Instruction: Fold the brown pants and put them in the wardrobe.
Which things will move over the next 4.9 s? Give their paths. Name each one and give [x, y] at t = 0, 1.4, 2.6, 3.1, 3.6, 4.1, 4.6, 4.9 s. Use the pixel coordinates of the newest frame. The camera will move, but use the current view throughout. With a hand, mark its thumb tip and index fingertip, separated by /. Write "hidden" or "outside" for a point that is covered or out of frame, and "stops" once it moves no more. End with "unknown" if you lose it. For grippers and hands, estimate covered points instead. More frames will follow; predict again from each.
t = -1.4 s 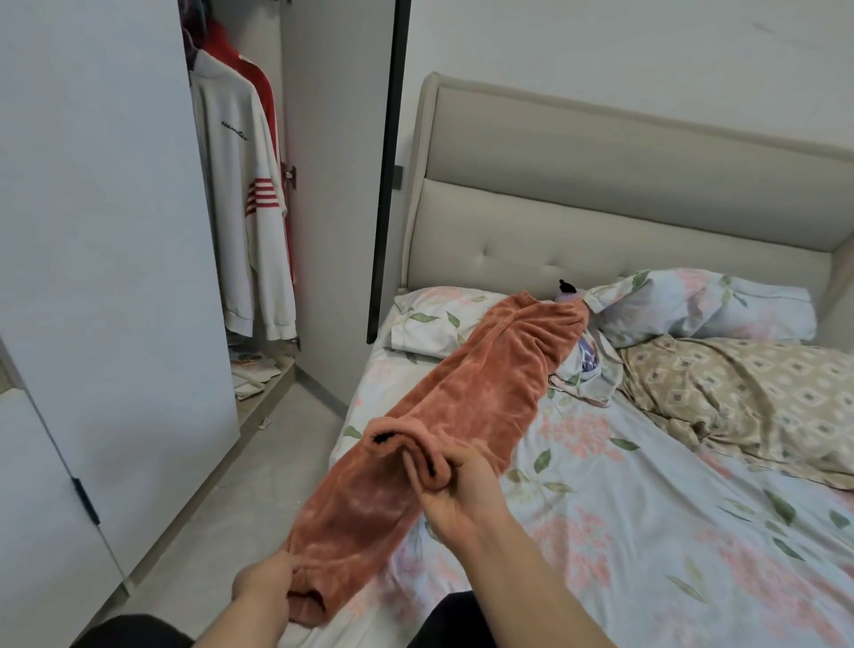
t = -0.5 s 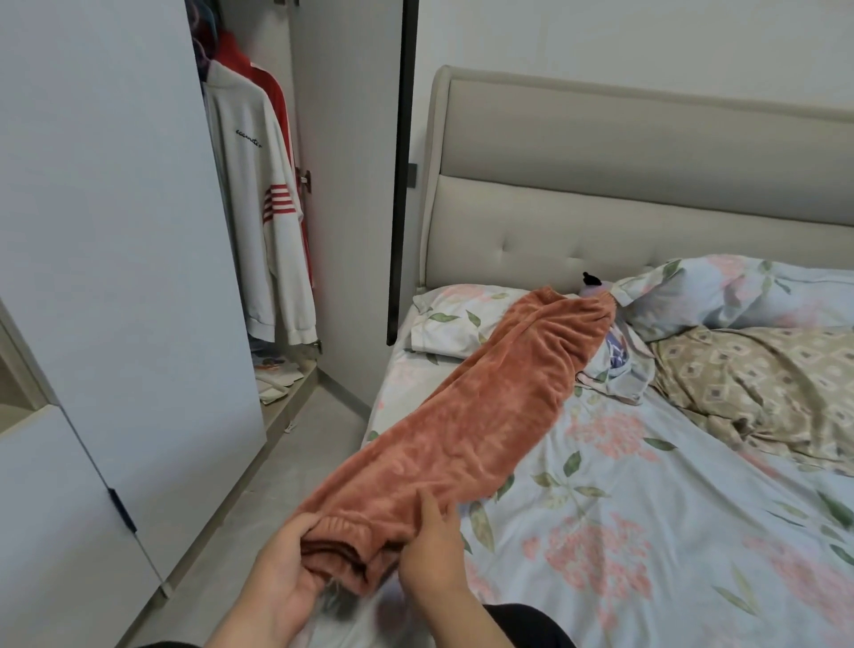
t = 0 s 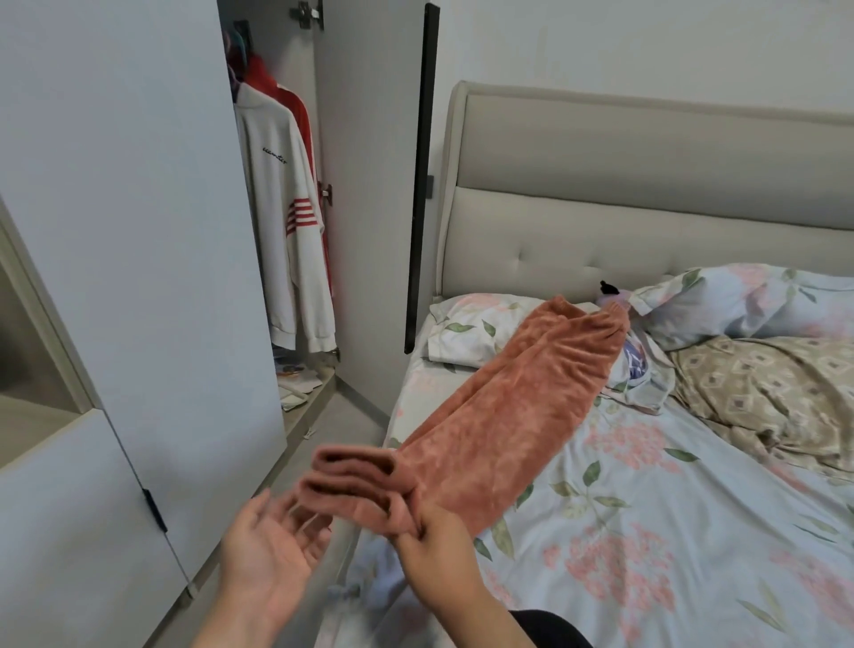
brown fleece pants: [500, 428] [447, 506] [497, 469] [491, 471] [492, 479] [475, 464] [472, 452] [482, 464]
left hand: [285, 488]/[317, 484] [395, 464]/[409, 438] [478, 457]/[471, 453] [462, 457]/[457, 466] [470, 450]/[458, 441] [437, 438]/[440, 452] [457, 402]/[453, 407] [489, 413]/[482, 425]
right hand: [384, 501]/[385, 528] [453, 468]/[443, 450] [557, 411]/[553, 409] [501, 386]/[505, 388] [501, 385]/[505, 389] [485, 393]/[487, 409] [489, 421]/[481, 436] [541, 381]/[540, 383]

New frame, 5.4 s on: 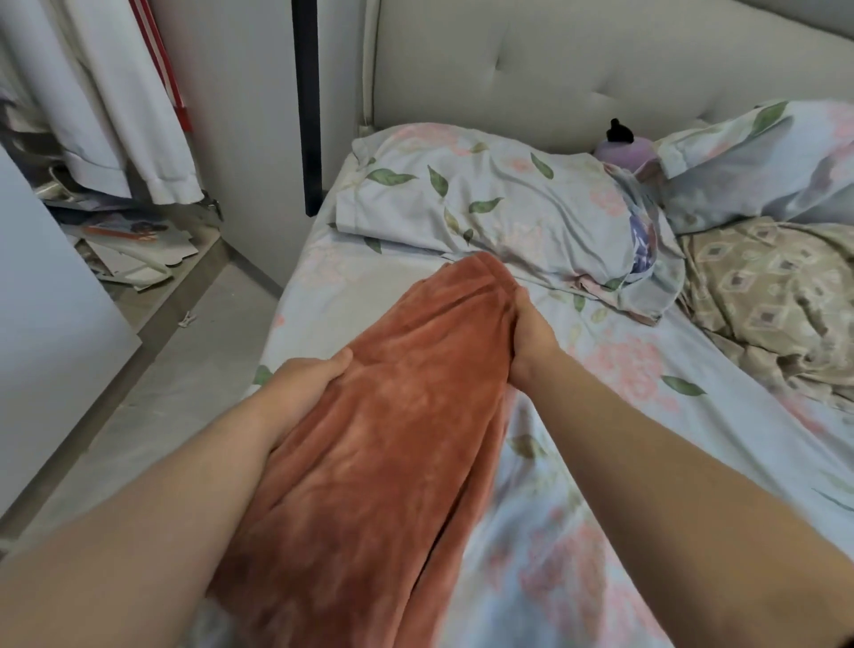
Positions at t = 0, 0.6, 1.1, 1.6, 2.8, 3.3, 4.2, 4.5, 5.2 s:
brown fleece pants: [387, 448] [379, 495] [420, 522] [443, 583] hidden outside outside [481, 630] [454, 554]
left hand: [356, 348]/[355, 379] [243, 566]/[230, 569] [275, 629]/[284, 646] outside/[315, 608] unknown
right hand: [508, 282]/[484, 304] outside/[353, 623] outside/[466, 634] outside unknown

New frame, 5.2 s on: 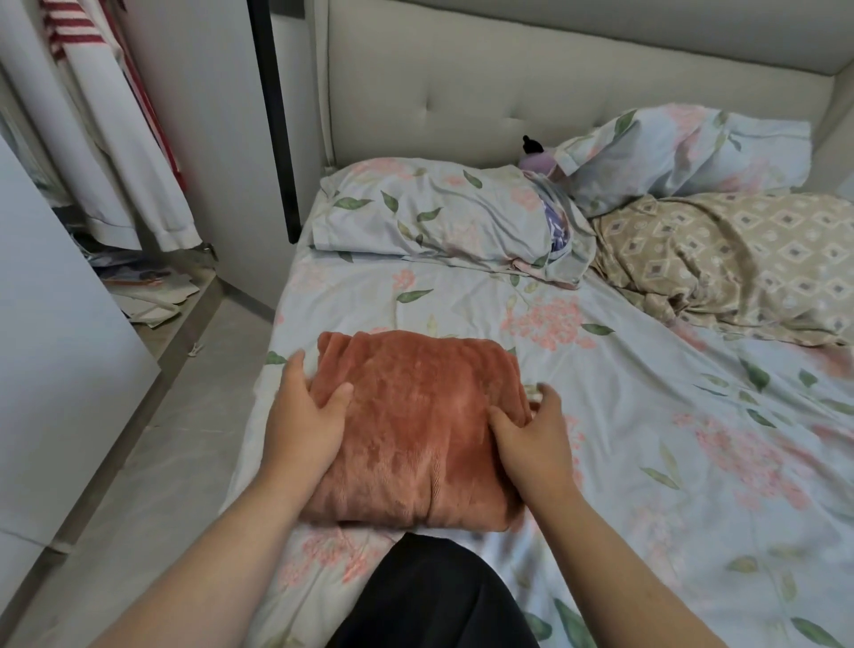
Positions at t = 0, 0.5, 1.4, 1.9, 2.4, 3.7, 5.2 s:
brown fleece pants: [416, 428] [411, 444] [406, 441] [333, 439] [224, 417] outside hidden
left hand: [350, 382]/[315, 345] [408, 408]/[398, 361] [382, 416]/[350, 420] [271, 425]/[278, 424] [164, 398]/[174, 394] unknown
right hand: [486, 407]/[514, 382] [435, 412]/[453, 371] [442, 416]/[462, 423] [378, 392]/[372, 409] [248, 390]/[256, 395] outside unknown

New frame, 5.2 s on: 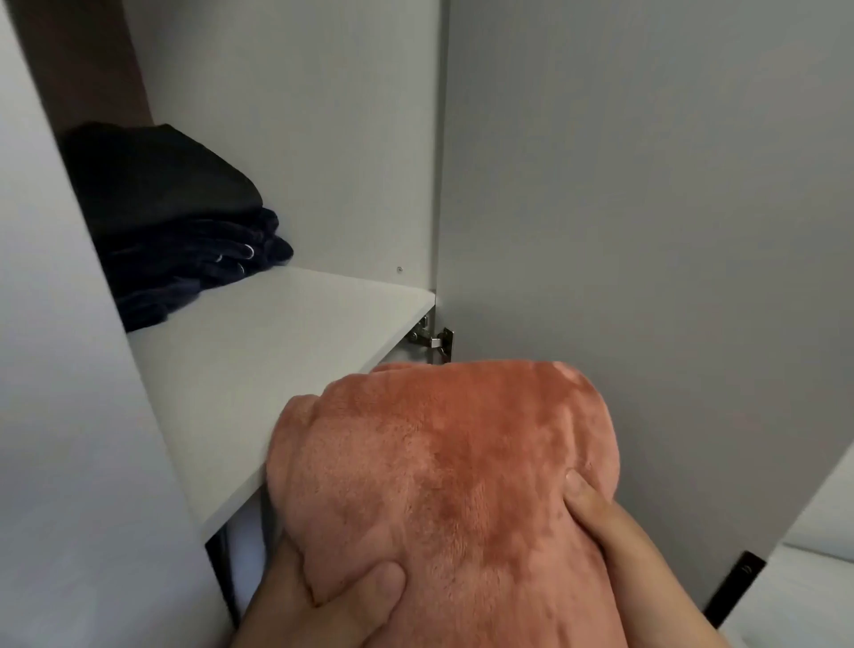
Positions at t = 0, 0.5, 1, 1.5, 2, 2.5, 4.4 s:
brown fleece pants: hidden hidden [405, 57] [282, 2] outside [245, 56] [113, 100]

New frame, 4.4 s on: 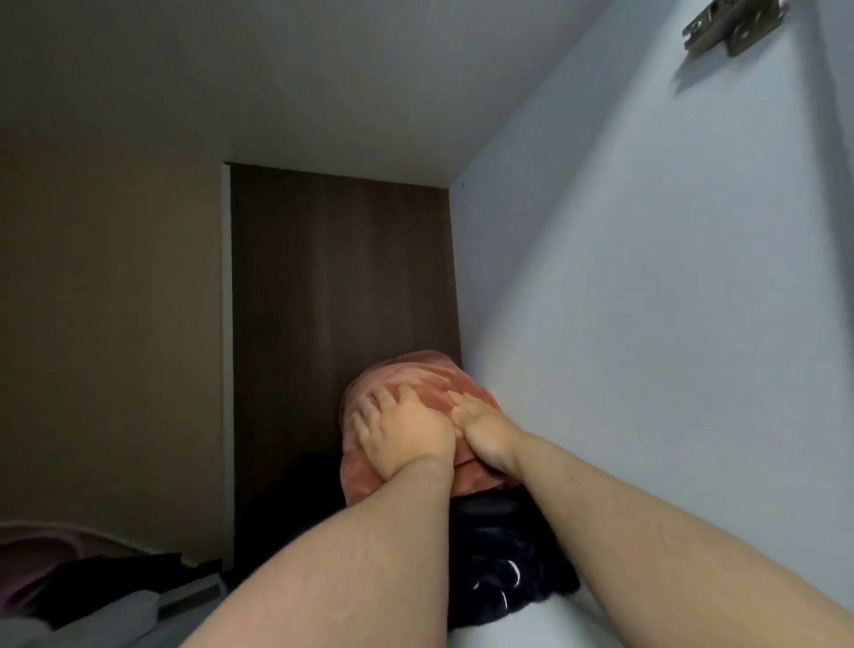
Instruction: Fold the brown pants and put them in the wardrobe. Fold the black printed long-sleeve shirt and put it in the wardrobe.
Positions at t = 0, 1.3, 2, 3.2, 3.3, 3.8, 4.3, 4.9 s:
brown fleece pants: [416, 417] [396, 414] [388, 430] hidden hidden hidden hidden hidden
left hand: [421, 410]/[398, 390] [445, 408]/[427, 378] outside/[733, 581] unknown
right hand: [453, 411]/[449, 392] [493, 415]/[491, 381] outside unknown

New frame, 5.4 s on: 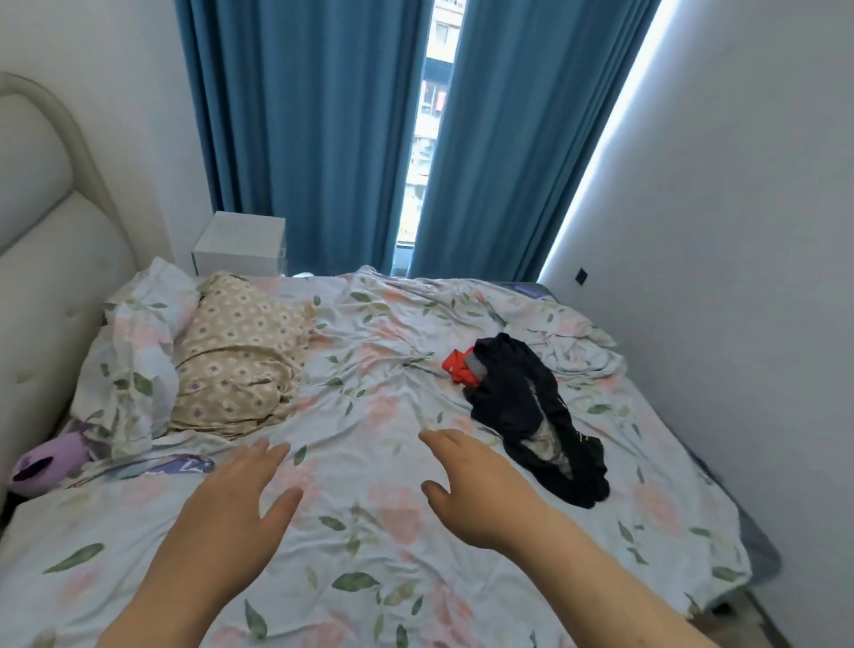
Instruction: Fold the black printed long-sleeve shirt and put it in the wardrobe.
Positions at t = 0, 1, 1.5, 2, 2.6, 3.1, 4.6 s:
black printed long-sleeve shirt: [531, 417] [531, 417] [531, 417] [531, 417] [529, 419] [546, 429] [553, 505]
left hand: [297, 478]/[285, 430] [608, 422]/[588, 394] [608, 434]/[591, 413] [600, 461]/[585, 451] [555, 470]/[554, 474] [552, 468]/[553, 467] [480, 490]/[476, 502]
right hand: [421, 474]/[418, 420] [685, 448]/[675, 421] [694, 478]/[685, 453] [649, 488]/[641, 473] [573, 471]/[579, 449] [616, 484]/[621, 496] [652, 522]/[658, 542]

